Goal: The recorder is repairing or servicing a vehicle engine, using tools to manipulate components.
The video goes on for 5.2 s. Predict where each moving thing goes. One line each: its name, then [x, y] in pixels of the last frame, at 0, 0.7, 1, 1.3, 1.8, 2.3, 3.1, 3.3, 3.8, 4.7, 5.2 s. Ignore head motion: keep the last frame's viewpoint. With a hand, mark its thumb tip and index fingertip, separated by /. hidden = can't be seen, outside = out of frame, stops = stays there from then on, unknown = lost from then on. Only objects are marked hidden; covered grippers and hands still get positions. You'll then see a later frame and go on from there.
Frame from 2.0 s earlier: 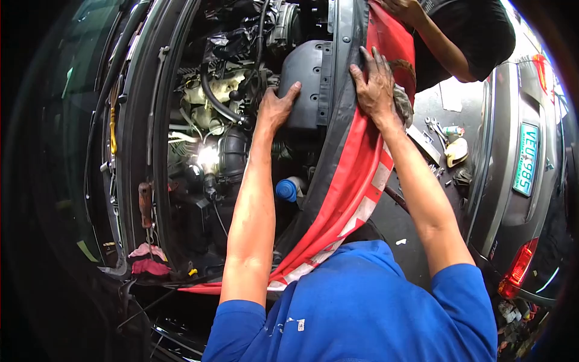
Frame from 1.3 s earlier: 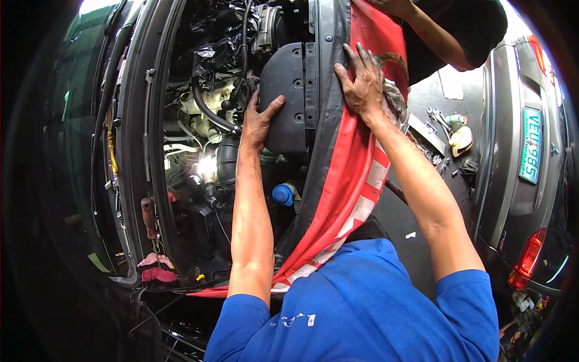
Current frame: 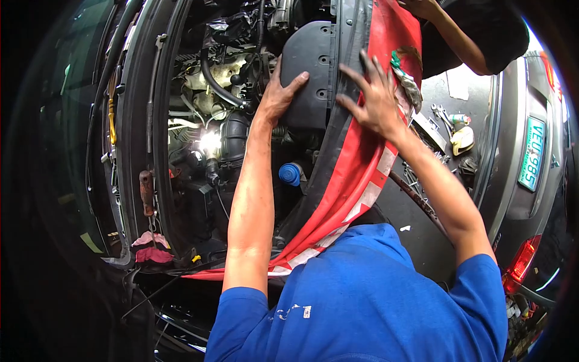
left hand: [308, 73]/[284, 57] [320, 79]/[296, 58] [315, 70]/[301, 57] [281, 58]/[306, 62] [299, 130]/[295, 117] [313, 102]/[324, 94] [294, 107]/[300, 108] [289, 86]/[287, 82] [328, 82]/[294, 60] [260, 244]/[250, 236] [243, 209]/[224, 196]
right hand: [342, 98]/[348, 69] [354, 116]/[361, 106] [353, 114]/[360, 106] [360, 109]/[368, 97] [370, 108]/[377, 98] [371, 107]/[376, 88] [364, 107]/[369, 88] [360, 105]/[364, 86] [359, 101]/[364, 84] [331, 148]/[336, 129] [310, 213]/[304, 199]

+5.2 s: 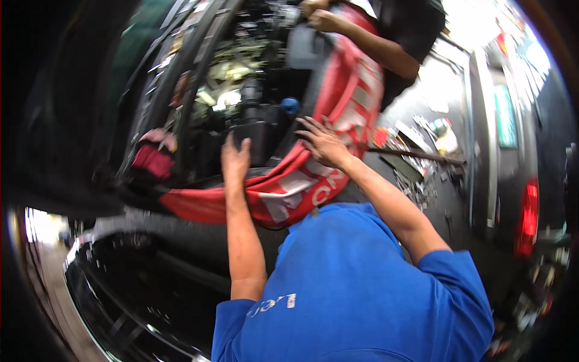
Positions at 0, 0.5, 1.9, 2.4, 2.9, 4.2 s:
corded work light bulb: [230, 105] [230, 107] [235, 97] [217, 130] [205, 144] [226, 116]
left hand: [247, 139]/[232, 131] [228, 113]/[232, 122] [252, 136]/[253, 133] [238, 163]/[240, 160] [238, 170]/[236, 160] [240, 149]/[244, 142]

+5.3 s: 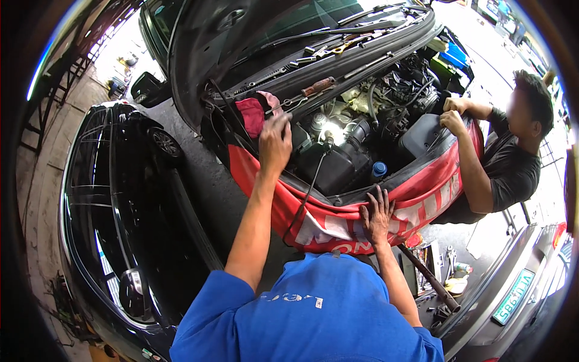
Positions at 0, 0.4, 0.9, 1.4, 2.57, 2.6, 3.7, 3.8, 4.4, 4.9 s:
bunch of wrenches and a red-handled screwdriver: [310, 91] [310, 91] [310, 91] [313, 90] [316, 97] [317, 97] [317, 95] [314, 94] [309, 72] [395, 184]
left hand: [288, 124]/[289, 115] [311, 106]/[301, 92] [316, 99]/[302, 95] [316, 99]/[302, 98] [302, 100]/[301, 96] [301, 100]/[301, 96] [301, 98]/[311, 86] [299, 92]/[309, 79] [291, 68]/[296, 54] [391, 196]/[383, 178]

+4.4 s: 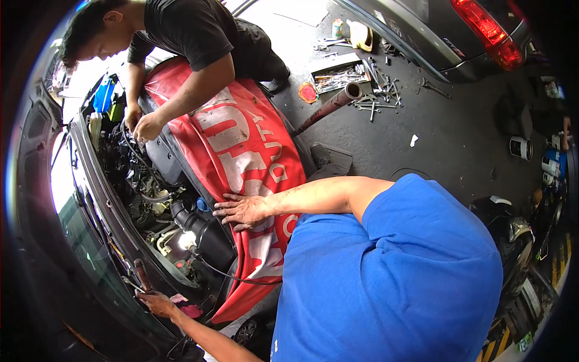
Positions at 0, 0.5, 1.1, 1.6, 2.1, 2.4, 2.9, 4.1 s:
bunch of wrenches and a red-handled screwdriver: [143, 282] [191, 234] [275, 228] [363, 171] [412, 129] [397, 112] [385, 75] hidden
left hand: [146, 291]/[135, 290] [206, 230]/[197, 229] [288, 217]/[297, 209] [366, 167]/[364, 167] [381, 212]/[371, 212] [380, 237]/[371, 240] [383, 220]/[373, 222] [265, 284]/[257, 281]
right hand: [236, 232]/[223, 223] [232, 247]/[211, 234] [303, 224]/[303, 223] [376, 175]/[369, 177] [410, 133]/[409, 136] [395, 112]/[396, 116] [398, 119]/[399, 117] [202, 196]/[193, 194]

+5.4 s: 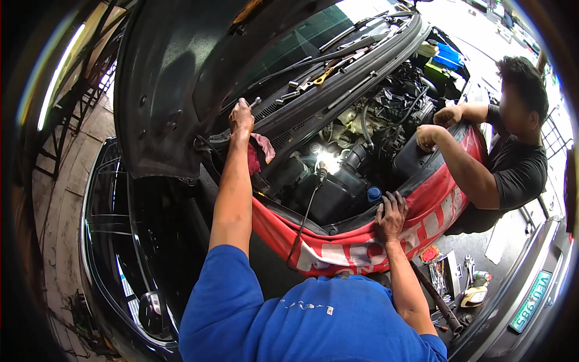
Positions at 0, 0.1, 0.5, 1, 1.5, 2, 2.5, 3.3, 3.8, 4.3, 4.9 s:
small silver wrench: [253, 104] [258, 94] [381, 172] [394, 188] [396, 188] [397, 189] [395, 191] [399, 188] [393, 189] [390, 193] [388, 192]
handful of metal sockets: hidden hidden hidden hidden [228, 127] [230, 124] [265, 142] [306, 222] [305, 223] [305, 230] [313, 230]
left hand: [249, 107]/[246, 105] [252, 101]/[251, 99] [368, 178]/[369, 171] [236, 122]/[227, 120] [236, 126]/[236, 125] [238, 125]/[237, 124] [268, 140]/[269, 136] [302, 220]/[306, 214] [300, 221]/[304, 215] [299, 217]/[306, 221] [309, 223]/[315, 220]
right hand: [383, 205]/[385, 196] [384, 206]/[386, 196] [381, 174]/[372, 165] [397, 188]/[396, 186] [397, 192]/[397, 190] [398, 193]/[399, 191] [396, 193]/[396, 191] [398, 189]/[398, 189] [395, 192]/[395, 188] [391, 197]/[393, 194] [390, 197]/[392, 193]

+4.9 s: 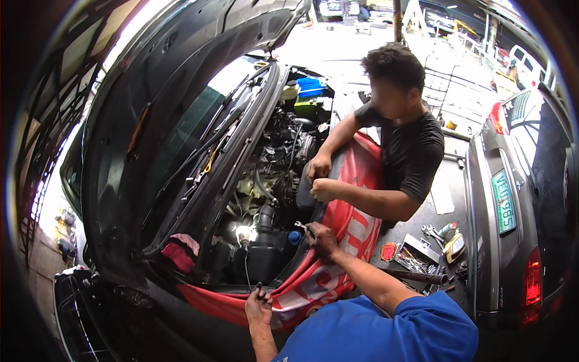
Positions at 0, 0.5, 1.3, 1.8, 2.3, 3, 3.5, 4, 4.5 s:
small silver wrench: [304, 228] [303, 221] [303, 225] [303, 225] [304, 219] [253, 255] [272, 246] [320, 233] [348, 267]
handful of metal sockets: [262, 292] [260, 288] [176, 202] [176, 204] [194, 229] [249, 270] [270, 261] [264, 277] [297, 288]
left hand: [256, 288]/[259, 284] [253, 285]/[258, 279] [179, 200]/[175, 195] [180, 200]/[176, 202] [191, 229]/[197, 236] [251, 266]/[250, 267] [277, 262]/[269, 259] [269, 271]/[268, 273] [303, 284]/[303, 285]
right hand: [308, 231]/[308, 227] [306, 223]/[305, 220] [309, 228]/[307, 222] [309, 227]/[306, 222] [308, 221]/[306, 218] [255, 252]/[249, 257] [273, 251]/[267, 257] [321, 234]/[330, 245] [344, 272]/[348, 283]

